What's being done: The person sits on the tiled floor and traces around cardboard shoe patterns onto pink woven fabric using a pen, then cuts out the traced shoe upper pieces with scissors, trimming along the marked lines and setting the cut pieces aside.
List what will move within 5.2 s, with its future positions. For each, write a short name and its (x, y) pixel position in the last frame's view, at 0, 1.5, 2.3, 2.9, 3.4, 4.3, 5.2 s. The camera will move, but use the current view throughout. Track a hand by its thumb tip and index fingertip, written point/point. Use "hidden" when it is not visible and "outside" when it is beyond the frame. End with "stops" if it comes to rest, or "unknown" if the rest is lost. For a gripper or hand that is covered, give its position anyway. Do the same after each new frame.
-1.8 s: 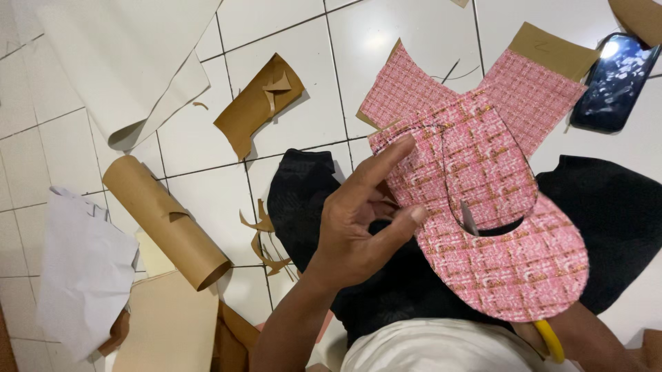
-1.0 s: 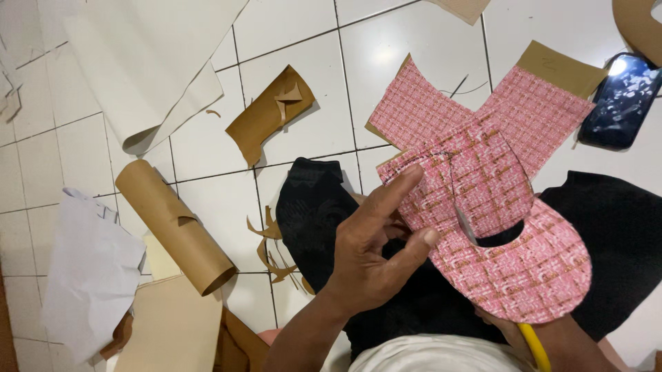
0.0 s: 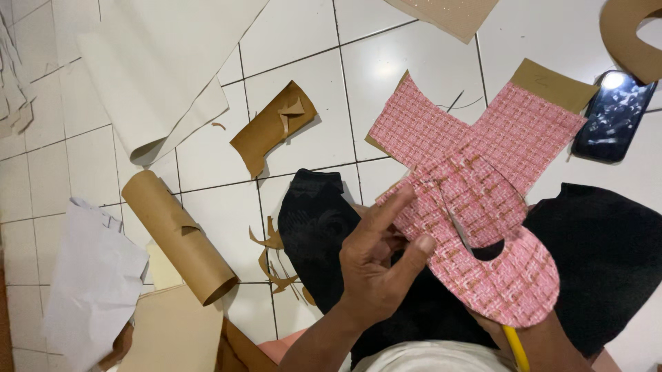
U-shaped pink woven shoe upper: (492, 283) (514, 316) (440, 309) (428, 259) (438, 239) (445, 222) (443, 249)
scissors with red and yellow handles: (509, 331) (480, 251) (510, 211) (525, 201) (511, 220) (525, 206) (544, 165)
small tongue-shaped pink fabric cutout: (481, 205) (490, 202) (457, 135) stops
left hand: (428, 243)/(411, 191) (451, 270)/(438, 221) (374, 236)/(348, 179) (375, 222)/(363, 188) (453, 265)/(429, 216) (440, 250)/(410, 206) (419, 277)/(426, 231)
right hand: (477, 231)/(449, 225) (506, 257)/(469, 247) (513, 238)/(461, 229) (481, 226)/(476, 221) (456, 234)/(461, 216) (462, 218)/(478, 206) (483, 198)/(492, 185)

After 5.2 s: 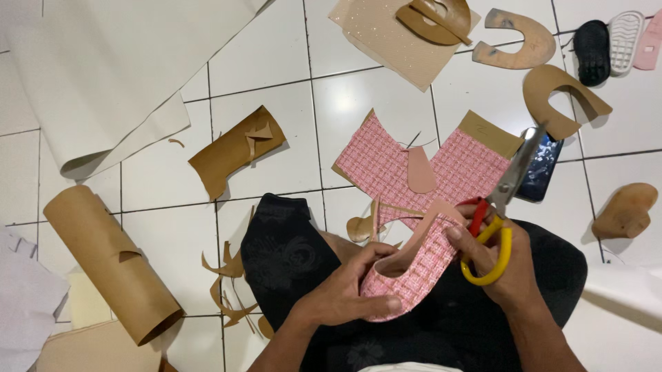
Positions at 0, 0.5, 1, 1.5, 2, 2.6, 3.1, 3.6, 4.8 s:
U-shaped pink woven shoe upper: (416, 275) (407, 268) (407, 277) (402, 274) (403, 285) (402, 280) (402, 279) (402, 281) (373, 362)
scissors with red and yellow handles: (499, 202) (513, 225) (524, 238) (515, 247) (508, 238) (522, 245) (538, 252) (534, 254) (488, 275)
left hand: (398, 302)/(400, 258) (392, 290)/(390, 261) (377, 285)/(380, 265) (379, 287)/(381, 269) (379, 294)/(380, 272) (362, 278)/(368, 261) (358, 275)/(366, 262) (359, 278)/(367, 266) (408, 291)/(426, 287)
right hand: (451, 229)/(455, 217) (462, 244)/(469, 228) (468, 255)/(476, 239) (464, 261)/(472, 247) (455, 261)/(461, 253) (468, 268)/(472, 263) (474, 269)/(489, 261) (470, 270)/(478, 261) (442, 290)/(451, 281)

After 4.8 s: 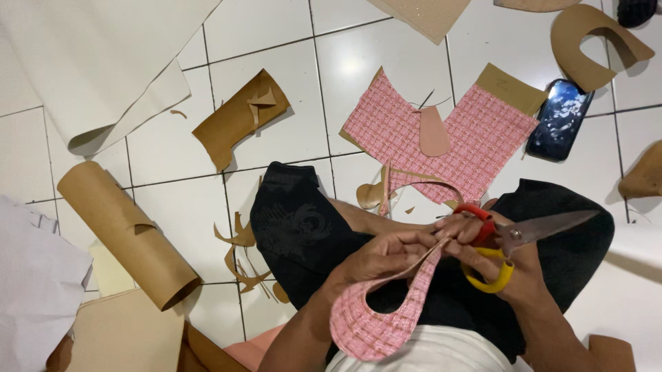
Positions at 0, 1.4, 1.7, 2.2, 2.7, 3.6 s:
U-shaped pink woven shoe upper: (385, 325) (403, 240) (405, 242) (399, 244) (392, 258) (394, 249)
scissors with red and yellow handles: (507, 238) (469, 241) (472, 238) (473, 239) (461, 241) (453, 231)
left hand: (420, 256)/(440, 251) (356, 224)/(356, 216) (360, 225)/(362, 218) (366, 232)/(367, 215) (366, 235)/(369, 221) (367, 225)/(367, 206)
right hand: (457, 254)/(467, 245) (444, 262)/(459, 239) (452, 261)/(464, 241) (448, 264)/(456, 242) (436, 270)/(440, 241) (429, 262)/(434, 236)

